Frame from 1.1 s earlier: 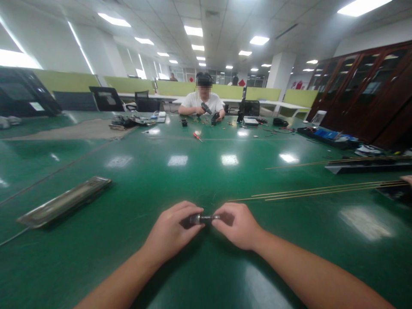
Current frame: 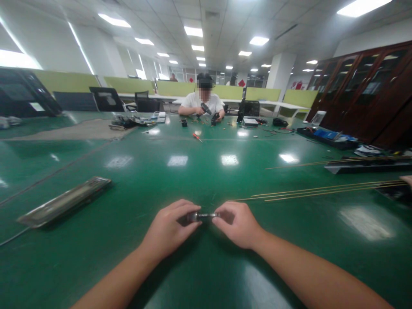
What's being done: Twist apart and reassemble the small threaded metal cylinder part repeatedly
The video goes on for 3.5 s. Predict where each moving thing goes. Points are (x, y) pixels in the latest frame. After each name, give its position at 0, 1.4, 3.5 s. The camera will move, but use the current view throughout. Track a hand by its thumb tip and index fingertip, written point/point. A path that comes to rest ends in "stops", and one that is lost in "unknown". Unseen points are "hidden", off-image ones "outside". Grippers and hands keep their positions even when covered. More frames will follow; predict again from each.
metal cylinder with threaded shaft: (193, 217) (192, 212) (14, 275)
small threaded metal end piece: (216, 215) (215, 213) (206, 225)
left hand: (199, 219)/(202, 212) (196, 216)/(198, 207) (173, 246)/(178, 220)
right hand: (214, 220)/(213, 220) (216, 217)/(215, 217) (205, 230)/(206, 233)

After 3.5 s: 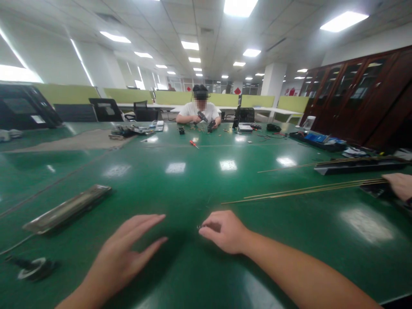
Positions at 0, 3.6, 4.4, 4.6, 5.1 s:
metal cylinder with threaded shaft: (33, 269) hidden (190, 222) (193, 224) (194, 225)
small threaded metal end piece: (202, 227) hidden (211, 219) (214, 223) (213, 222)
right hand: (200, 230)/(202, 233) (201, 234)/(199, 230) (204, 237)/(203, 224) (204, 236)/(202, 228) (202, 228)/(202, 228)

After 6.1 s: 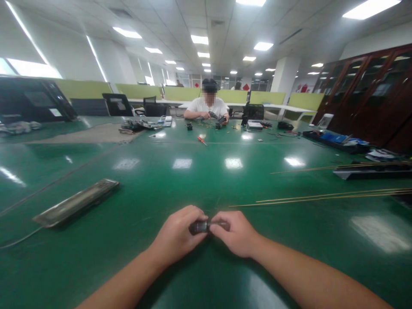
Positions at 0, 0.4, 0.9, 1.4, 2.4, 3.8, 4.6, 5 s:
metal cylinder with threaded shaft: (202, 227) (201, 228) (202, 227) (200, 229) (197, 230) (194, 226) (192, 223) (191, 221)
left hand: (205, 230)/(207, 223) (204, 230)/(207, 224) (204, 231)/(207, 225) (203, 231)/(204, 227) (201, 232)/(203, 227) (199, 229)/(200, 222) (197, 226)/(198, 218) (196, 224)/(197, 216)

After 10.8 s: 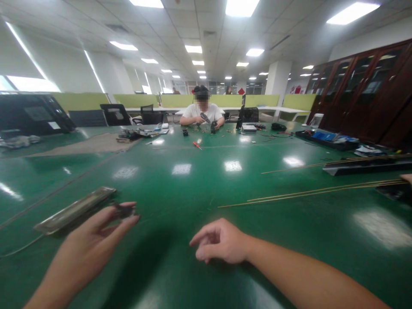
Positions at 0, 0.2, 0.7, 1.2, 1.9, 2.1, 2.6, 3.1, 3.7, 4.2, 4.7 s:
metal cylinder with threaded shaft: hidden (189, 214) (191, 237) (191, 235) stops
right hand: (196, 260)/(190, 245) (203, 235)/(201, 209) (207, 242)/(202, 222) (204, 244)/(202, 233) (205, 239)/(202, 236) stops

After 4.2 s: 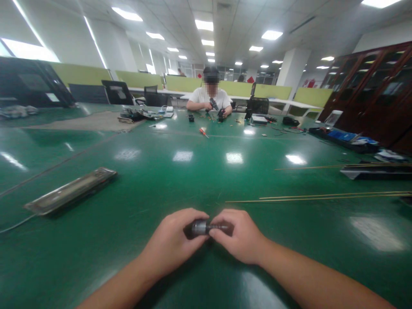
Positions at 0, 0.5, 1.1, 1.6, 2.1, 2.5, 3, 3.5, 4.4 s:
metal cylinder with threaded shaft: (199, 227) (199, 228) (199, 229) (199, 228) (198, 227) (196, 225) (194, 222) (192, 219) (189, 216)
small threaded metal end piece: (223, 227) (223, 228) (224, 229) (223, 228) (223, 227) (222, 225) (220, 222) stops
left hand: (205, 233)/(209, 222) (206, 234)/(210, 225) (206, 234)/(210, 225) (206, 233)/(210, 224) (206, 232)/(209, 223) (203, 229)/(207, 221) (200, 227)/(204, 218) (198, 224)/(202, 214) (196, 221)/(199, 211)
right hand: (212, 233)/(210, 231) (211, 234)/(210, 232) (211, 234)/(210, 233) (212, 234)/(210, 232) (212, 233)/(210, 231) (213, 230)/(212, 229) (215, 227)/(214, 226) stops

